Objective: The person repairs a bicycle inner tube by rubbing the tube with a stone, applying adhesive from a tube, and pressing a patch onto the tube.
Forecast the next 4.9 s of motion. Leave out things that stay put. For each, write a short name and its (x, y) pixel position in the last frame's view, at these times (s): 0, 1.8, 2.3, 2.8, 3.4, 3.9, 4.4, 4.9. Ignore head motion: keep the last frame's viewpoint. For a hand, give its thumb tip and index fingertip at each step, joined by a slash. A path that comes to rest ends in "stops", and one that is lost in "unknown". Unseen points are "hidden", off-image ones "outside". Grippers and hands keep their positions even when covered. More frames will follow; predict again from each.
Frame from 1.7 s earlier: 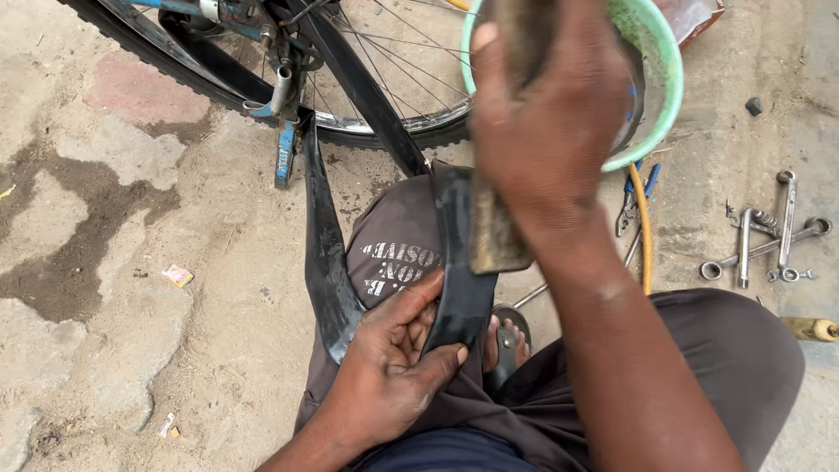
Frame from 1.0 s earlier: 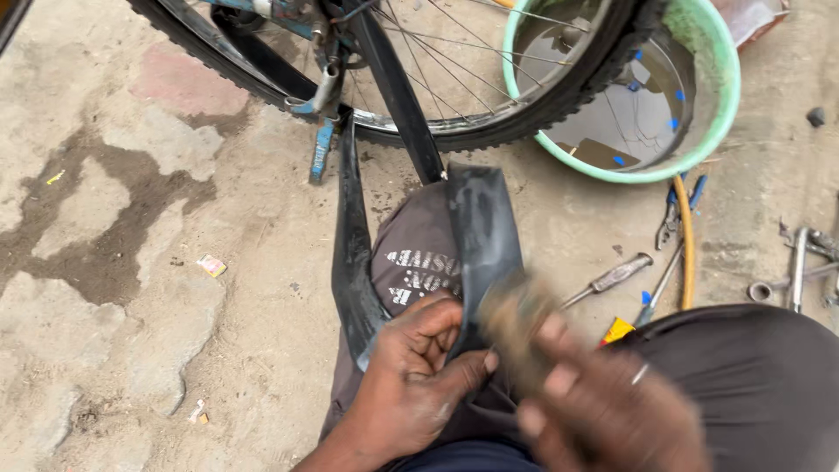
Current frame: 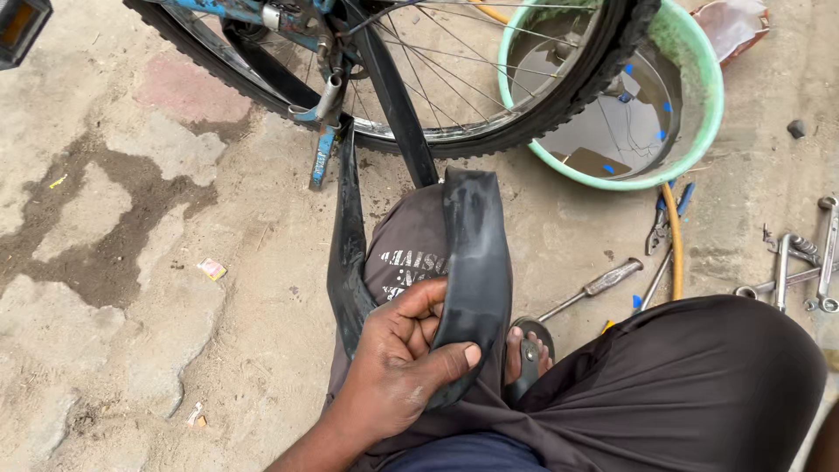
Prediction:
black rubber inner tube: (475, 273) hidden hidden (553, 309) stops
yellow and red adhesive tube: (607, 326) (607, 326) (637, 349) outside (642, 270) (626, 263) (623, 265) (635, 255)
small white adhesive cap: hidden (582, 371) (646, 318) (779, 208) (527, 232) (509, 242) (512, 245) (363, 207)
right hand: (601, 125)/(672, 75) outside (603, 349)/(635, 359) outside (693, 236)/(641, 200) (662, 242)/(611, 213) (651, 240)/(597, 216) (683, 241)/(630, 226)

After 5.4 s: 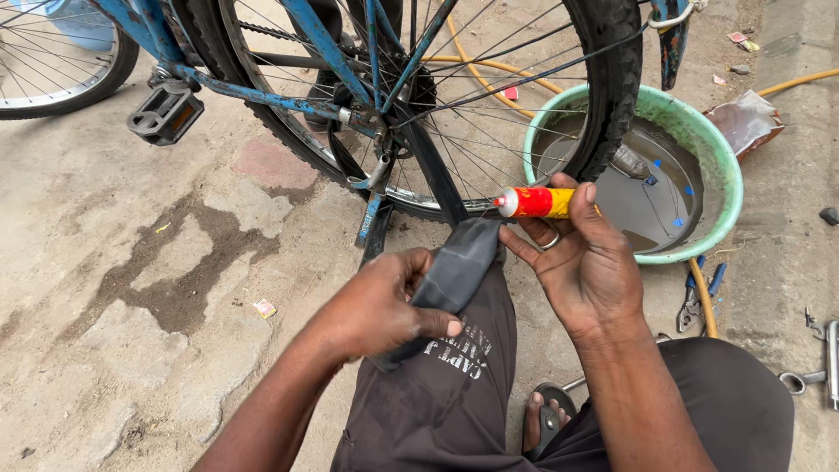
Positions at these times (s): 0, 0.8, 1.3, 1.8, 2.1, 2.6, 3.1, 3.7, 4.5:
black rubber inner tube: (455, 275) (435, 291) (434, 292) (440, 292) (436, 288) (438, 291) (433, 289) (456, 268) (452, 287)
yellow and red adhesive tube: (548, 202) (512, 249) (497, 256) (553, 304) (501, 360) (499, 369) (486, 393) (512, 360) (538, 196)
left hand: (456, 334)/(443, 291) (452, 361)/(459, 302) (449, 365)/(456, 309) (448, 368)/(457, 310) (441, 370)/(451, 311) (434, 375)/(449, 312) (434, 379)/(452, 313) (451, 366)/(472, 302) (449, 372)/(467, 297)
right hand: (592, 189)/(556, 185) (513, 240)/(526, 203) (484, 248)/(501, 207) (525, 309)/(528, 264) (483, 384)/(449, 310) (471, 391)/(435, 306) (458, 417)/(413, 327) (493, 384)/(458, 289) (552, 195)/(551, 156)

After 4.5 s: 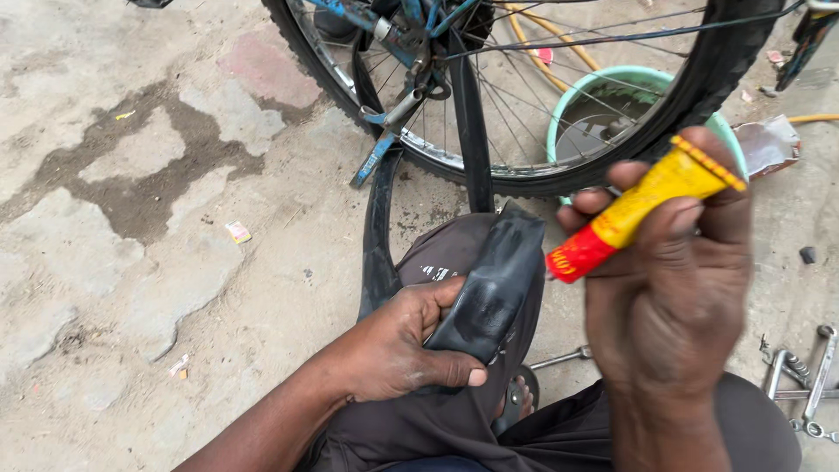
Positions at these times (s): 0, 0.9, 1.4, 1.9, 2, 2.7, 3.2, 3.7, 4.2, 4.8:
black rubber inner tube: (496, 286) (476, 305) (497, 286) (490, 285) (494, 290) (467, 286) stops
yellow and red adhesive tube: (636, 210) (535, 268) (518, 369) (521, 373) (522, 403) (685, 309) (692, 333) (682, 310) (706, 320) (683, 316)
small white adhesive cap: hidden hidden hidden hidden hidden (572, 258) (625, 341) (621, 322) (627, 320) (641, 321)
left hand: (487, 382)/(511, 301) (479, 378)/(507, 303) (475, 376)/(505, 304) (470, 388)/(504, 314) (472, 389)/(503, 311) (611, 295)/(603, 270) (616, 328)/(611, 336) (631, 338)/(612, 310) (626, 330)/(622, 324) (610, 328)/(601, 304)
right hand: (685, 219)/(683, 170) (539, 287)/(566, 242) (504, 390)/(483, 319) (501, 410)/(483, 312) (505, 406)/(483, 309) (740, 304)/(735, 281) (738, 340)/(767, 318) (685, 320)/(757, 283) (708, 325)/(791, 303) (697, 320)/(761, 301)

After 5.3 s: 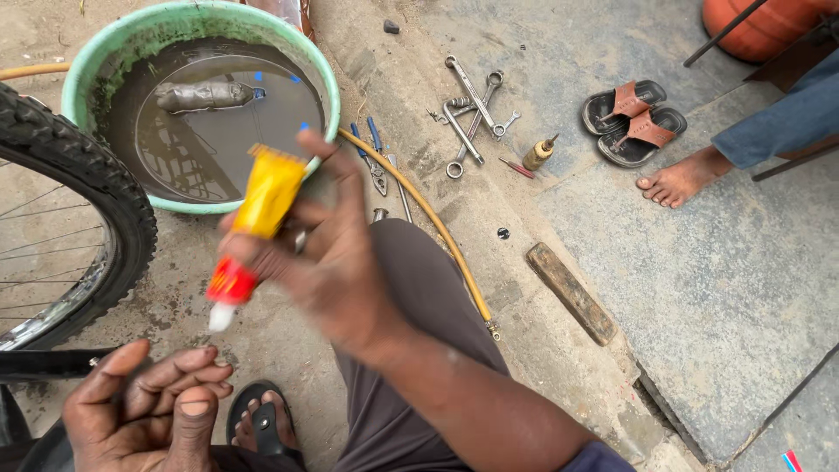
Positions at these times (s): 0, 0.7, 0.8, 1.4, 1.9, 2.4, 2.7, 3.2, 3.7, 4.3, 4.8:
black rubber inner tube: (39, 367) (39, 367) (39, 367) (39, 367) (39, 367) (39, 367) (39, 367) (39, 367) (39, 367) (39, 367) outside
yellow and red adhesive tube: (256, 226) (468, 168) (468, 168) (468, 168) (468, 168) (468, 168) (468, 168) (468, 168) (468, 168) (468, 168) hidden
small white adhesive cap: (220, 317) (452, 177) (452, 177) (452, 177) (452, 177) (452, 177) (452, 177) (452, 177) (452, 177) hidden hidden
round rubber patch: (503, 233) (495, 236) (494, 236) (297, 287) (259, 336) (267, 338) (285, 341) (300, 331) (280, 346) (267, 350) (223, 352)
blue patch backing piece: hidden hidden hidden (289, 285) (250, 333) (257, 336) (276, 340) (251, 357) hidden hidden (267, 437)
blue patch backing piece: hidden hidden hidden (287, 295) (241, 351) (253, 353) (268, 356) (290, 341) (277, 358) (261, 318) (247, 365)
left hand: (197, 376)/(143, 357) (248, 395)/(238, 380) (252, 391)/(242, 376) (266, 350)/(247, 333) (225, 367)/(203, 322) (226, 370)/(215, 354) (232, 367)/(248, 352) (225, 367)/(224, 367) (247, 372)/(242, 377) (232, 380)/(228, 387) outside
right hand: (247, 253)/(304, 145) (489, 233)/(498, 231) (484, 245)/(497, 235) (292, 275)/(283, 234) (424, 280)/(439, 228) (272, 347)/(271, 302) (281, 344)/(293, 286) (293, 331)/(311, 285) (279, 347)/(286, 305) (273, 378)/(265, 346) (225, 364)/(221, 358)

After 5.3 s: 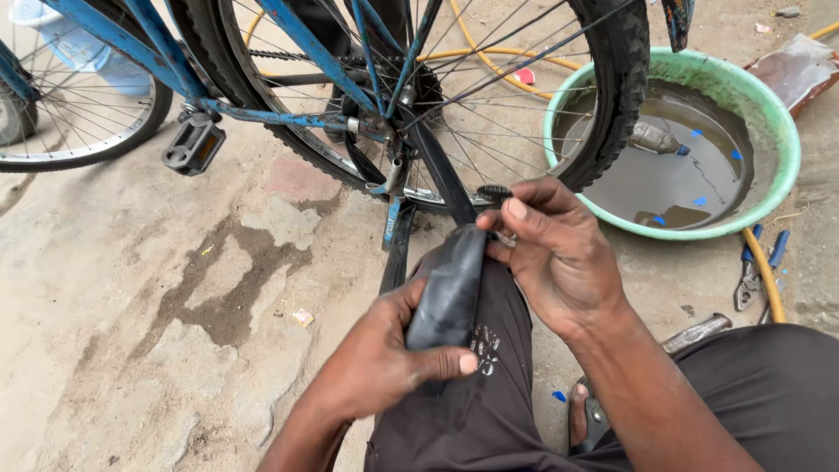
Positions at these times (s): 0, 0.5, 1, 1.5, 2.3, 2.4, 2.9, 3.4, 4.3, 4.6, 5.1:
black rubber inner tube: (448, 295) (468, 302) (472, 308) (467, 308) (474, 302) (473, 303) (472, 301) (473, 298) (490, 300) (483, 297) (485, 305)
round rubber patch: (494, 193) (484, 374) (493, 398) (518, 337) (479, 342) (472, 340) (464, 339) (452, 332) (473, 335) (469, 337) (467, 343)
blue patch backing piece: (585, 356) (561, 377) stops
left hand: (477, 368)/(465, 304) (482, 374)/(464, 328) (473, 384)/(461, 336) (470, 382)/(459, 336) (472, 379)/(451, 341) (472, 377)/(451, 336) (471, 381)/(457, 339) (468, 383)/(456, 322) (491, 363)/(464, 373) (479, 349)/(470, 361) (476, 372)/(475, 342)
right hand: (518, 207)/(518, 195) (500, 387)/(499, 374) (504, 409)/(518, 403) (534, 345)/(537, 331) (500, 342)/(501, 329) (492, 340)/(492, 329) (484, 338)/(485, 325) (501, 296)/(547, 283) (473, 318)/(513, 283) (479, 318)/(514, 298) (483, 333)/(523, 299)

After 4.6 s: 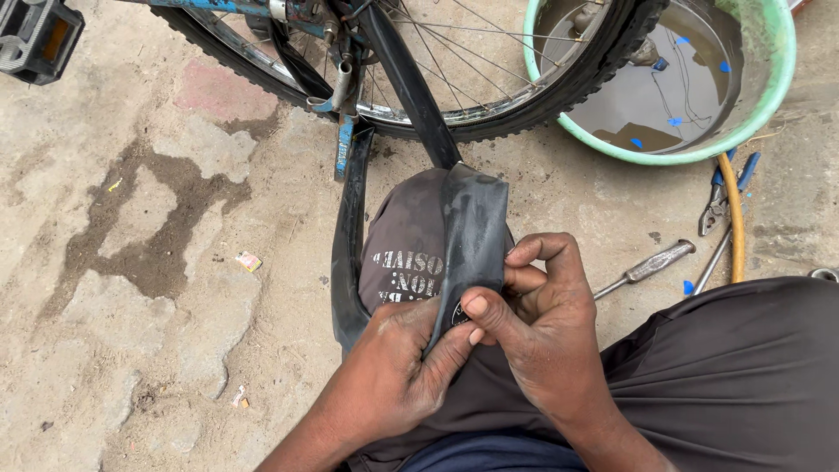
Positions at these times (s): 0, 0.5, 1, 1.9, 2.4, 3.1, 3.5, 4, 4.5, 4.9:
black rubber inner tube: (472, 256) (475, 265) (478, 264) (479, 263) (483, 271) (535, 186) (534, 191) (543, 185) (550, 205) (560, 208)
round rubber patch: (464, 312) (463, 321) (461, 322) (455, 314) (467, 316) (599, 155) (576, 146) (603, 169) (596, 193) (591, 194)
left hand: (479, 330)/(465, 340) (474, 355)/(471, 317) (465, 356)/(462, 312) (455, 356)/(444, 284) (482, 358)/(468, 272) (594, 178)/(597, 131) (584, 172)/(583, 150) (577, 187)/(609, 122) (570, 202)/(605, 158) (569, 201)/(599, 160)
right hand: (476, 289)/(517, 263) (483, 309)/(532, 267) (469, 327)/(515, 282) (463, 320)/(515, 273) (489, 309)/(542, 257) (595, 186)/(593, 157) (616, 178)/(583, 194) (605, 177)/(596, 139) (569, 201)/(571, 171) (574, 202)/(567, 175)

